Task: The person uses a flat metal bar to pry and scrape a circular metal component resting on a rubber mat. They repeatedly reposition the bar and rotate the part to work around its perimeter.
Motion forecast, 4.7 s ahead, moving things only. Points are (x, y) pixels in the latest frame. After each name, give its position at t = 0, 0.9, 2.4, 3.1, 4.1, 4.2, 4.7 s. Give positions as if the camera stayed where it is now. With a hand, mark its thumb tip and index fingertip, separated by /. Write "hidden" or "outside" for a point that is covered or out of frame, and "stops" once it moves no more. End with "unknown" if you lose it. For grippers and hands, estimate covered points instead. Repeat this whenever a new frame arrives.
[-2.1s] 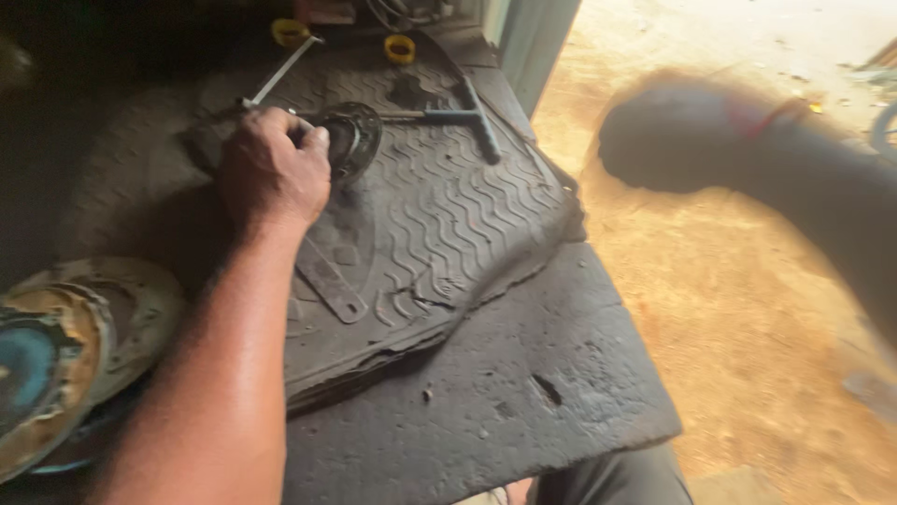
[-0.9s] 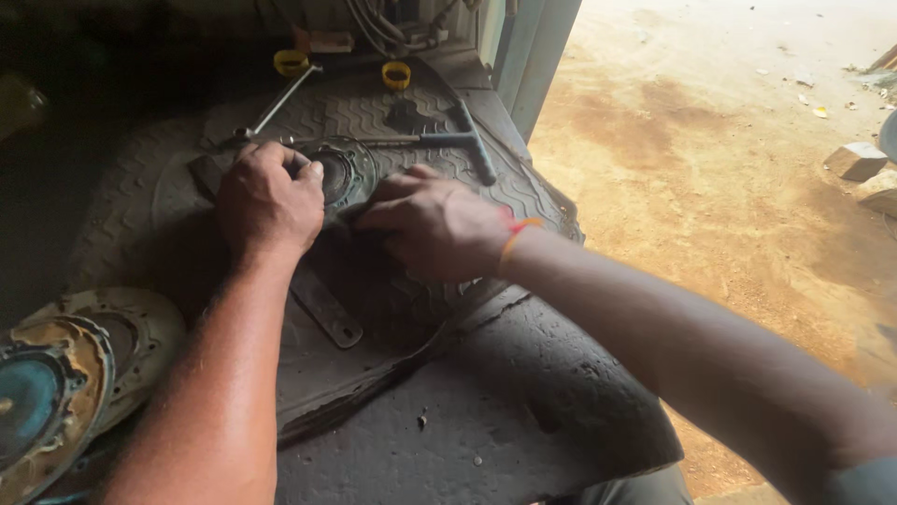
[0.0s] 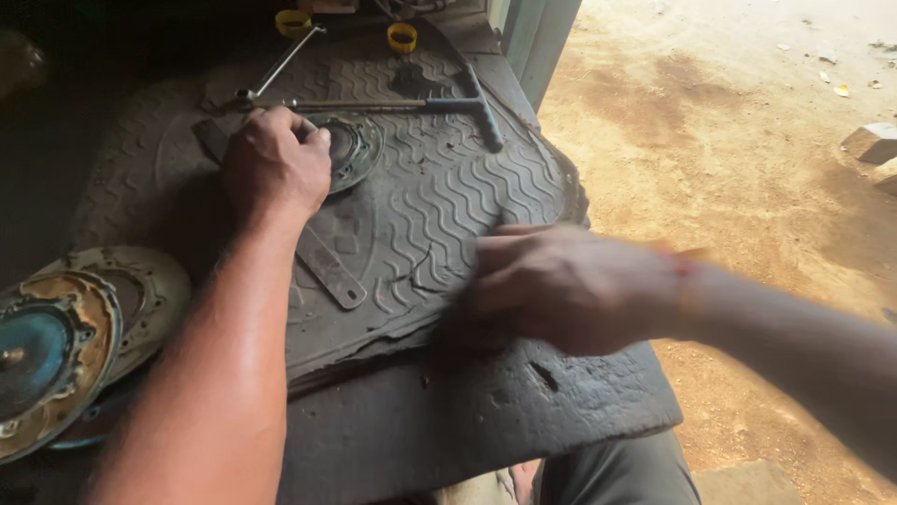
small green circular metal plate: (334, 151) (336, 149) (338, 152) (333, 157) (331, 155) (341, 145) (316, 92)
dark crumpled rag: (469, 323) (693, 212) (609, 111) (471, 141) (452, 136) (422, 201) (488, 98)
T-handle socket wrench: (392, 105) (392, 105) (392, 105) (363, 92) (362, 80) stops
left hand: (331, 132)/(313, 139) (327, 130)/(309, 137) (326, 139)/(307, 141) (326, 140)/(310, 143) (330, 130)/(313, 132) (333, 131)/(315, 131) (292, 76)/(285, 84)
right hand: (493, 307)/(459, 326) (692, 234)/(669, 229) (594, 127)/(587, 133) (467, 132)/(471, 132) (469, 130)/(457, 128) (447, 189)/(426, 177) (480, 131)/(470, 86)

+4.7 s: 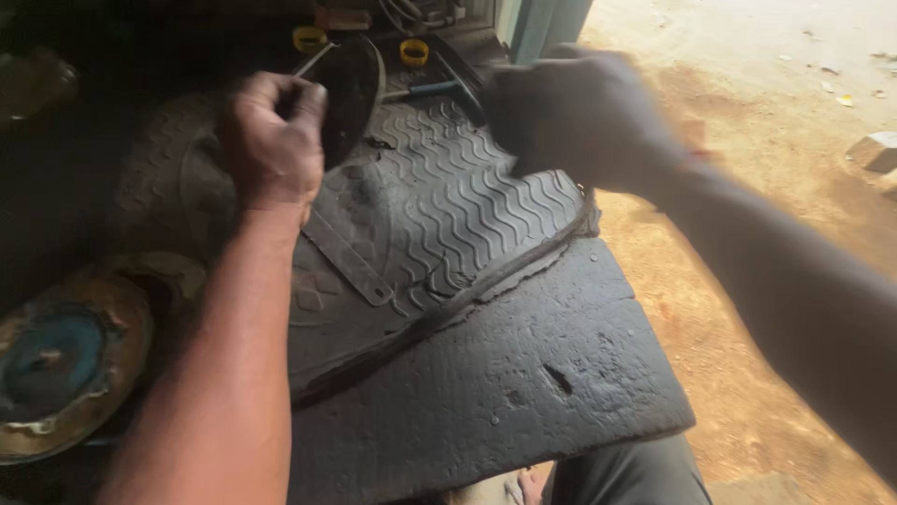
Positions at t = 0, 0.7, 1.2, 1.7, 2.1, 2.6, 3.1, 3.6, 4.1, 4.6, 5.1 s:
small green circular metal plate: (341, 105) (382, 97) (464, 187) (475, 237) stops
long flat metal bar: (314, 229) (320, 240) (651, 217) (754, 196) (691, 243) (676, 214) (677, 217) (674, 227) (658, 227) (665, 220) (698, 218)
dark crumpled rag: (507, 112) (416, 133) (350, 147) stops
left hand: (319, 90)/(311, 97) (361, 70)/(346, 79) (454, 165)/(439, 169) (477, 240)/(468, 198) (470, 300)/(484, 195) (479, 296)/(486, 193) (480, 294)/(487, 193) (479, 293)/(486, 193) (477, 294)/(484, 194) (477, 296)/(483, 192) (482, 253)/(481, 201)
right hand: (501, 144)/(492, 100) (354, 281)/(375, 257) (640, 217)/(623, 214) (693, 216)/(700, 208) (595, 242)/(584, 215) (573, 215)/(561, 197) (572, 224)/(558, 204) (560, 230)/(546, 212) (554, 236)/(537, 217) (542, 240)/(523, 221) (597, 203)/(578, 191)

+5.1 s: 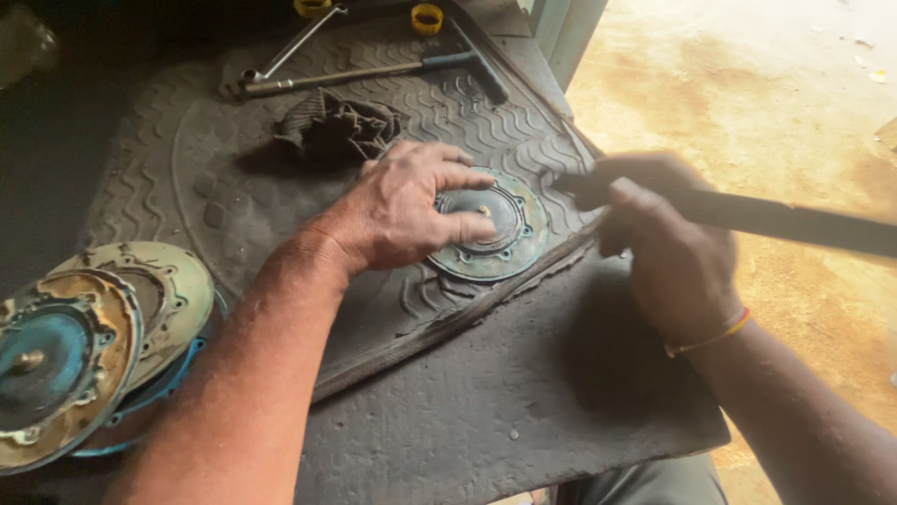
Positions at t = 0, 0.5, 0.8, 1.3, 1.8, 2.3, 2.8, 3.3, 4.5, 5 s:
small green circular metal plate: (485, 223) (466, 211) (462, 211) (466, 211) (467, 213) (468, 213) (466, 211) (460, 208) (466, 212) (466, 213)
long flat metal bar: (743, 213) (745, 201) (734, 196) (725, 198) (716, 200) (722, 198) (736, 211) (732, 199) (737, 209) (733, 267)
left hand: (487, 246)/(487, 186) (470, 202)/(464, 195) (463, 242)/(467, 195) (461, 259)/(470, 193) (460, 258)/(469, 191) (461, 259)/(471, 191) (460, 259)/(469, 192) (461, 258)/(470, 189) (460, 260)/(470, 193) (468, 263)/(472, 191)
right hand: (619, 192)/(596, 177) (604, 196)/(587, 179) (579, 206)/(563, 191) (576, 214)/(559, 198) (565, 213)/(551, 201) (572, 210)/(555, 200) (578, 203)/(565, 193) (576, 209)/(563, 196) (565, 214)/(557, 194) (567, 223)/(547, 201)

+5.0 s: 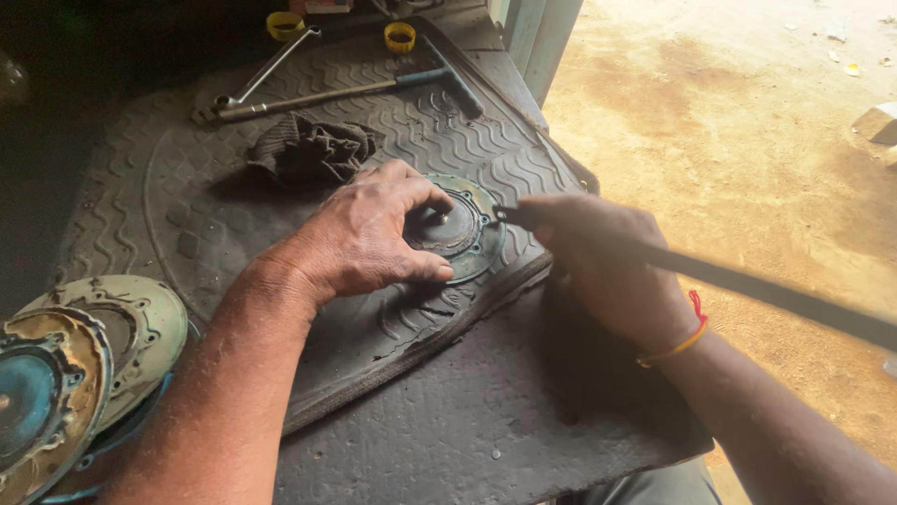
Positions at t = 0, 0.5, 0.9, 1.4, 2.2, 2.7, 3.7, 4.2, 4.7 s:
long flat metal bar: (708, 274) (601, 369) (598, 356) (604, 353) (611, 347) (623, 338) (729, 213) (727, 205) (707, 204)
left hand: (447, 279)/(448, 205) (486, 279)/(459, 176) (485, 281)/(460, 183) (485, 281)/(459, 181) (487, 283)/(462, 179) (483, 281)/(461, 175) (468, 266)/(473, 199) (495, 227)/(507, 208) (511, 211)/(497, 203)
right hand: (544, 235)/(523, 214) (535, 280)/(505, 255) (528, 268)/(502, 252) (515, 261)/(496, 247) (517, 251)/(496, 234) (501, 236)/(485, 222) (592, 207)/(580, 202) (602, 196)/(590, 189) (605, 194)/(592, 186)

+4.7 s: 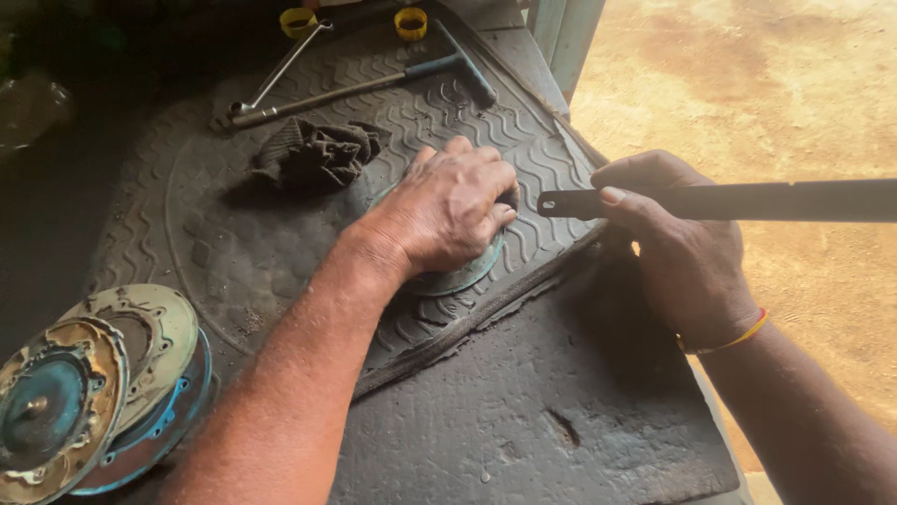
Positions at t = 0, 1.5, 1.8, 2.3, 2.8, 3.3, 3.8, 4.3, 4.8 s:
small green circular metal plate: (444, 238) (426, 247) (431, 241) (432, 240) (427, 239) (432, 235) stops
long flat metal bar: (736, 201) (727, 139) (730, 127) (688, 156) (689, 159) (708, 161) (707, 178) (704, 207) (703, 253)
left hand: (515, 213)/(502, 204) (422, 292)/(431, 191) (414, 313)/(427, 194) (425, 309)/(436, 199) (422, 233)/(427, 217) (427, 214)/(417, 211) stops
right hand: (613, 194)/(601, 183) (525, 209)/(528, 197) (524, 217)/(518, 207) (519, 225)/(504, 220) (511, 222)/(503, 220) (529, 211)/(521, 201) (509, 221)/(503, 213) (499, 229)/(493, 223) (498, 241)/(493, 240)

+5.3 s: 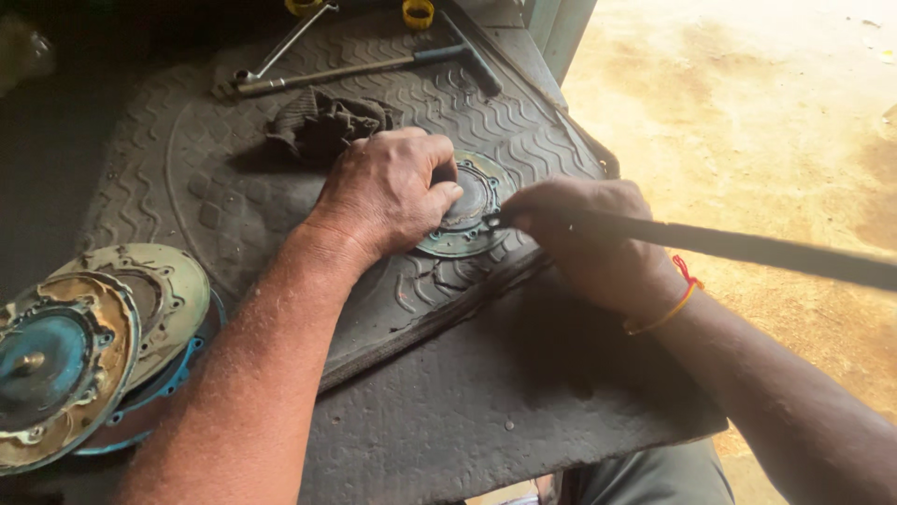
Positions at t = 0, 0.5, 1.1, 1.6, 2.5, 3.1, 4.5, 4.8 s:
long flat metal bar: (701, 240) (702, 234) (701, 236) (699, 229) (681, 189) (695, 157) (723, 202) (715, 201)
left hand: (458, 186)/(441, 179) (457, 186)/(441, 179) (456, 187)/(440, 177) (454, 184)/(440, 177) (454, 182)/(439, 174) (450, 177)/(437, 165) (460, 192)/(458, 130) (453, 269)/(453, 154)
right hand: (519, 212)/(516, 207) (522, 208)/(513, 203) (521, 211)/(513, 208) (521, 209)/(510, 207) (518, 205)/(508, 205) (538, 191)/(524, 184) (554, 183)/(544, 178) (544, 191)/(533, 182)

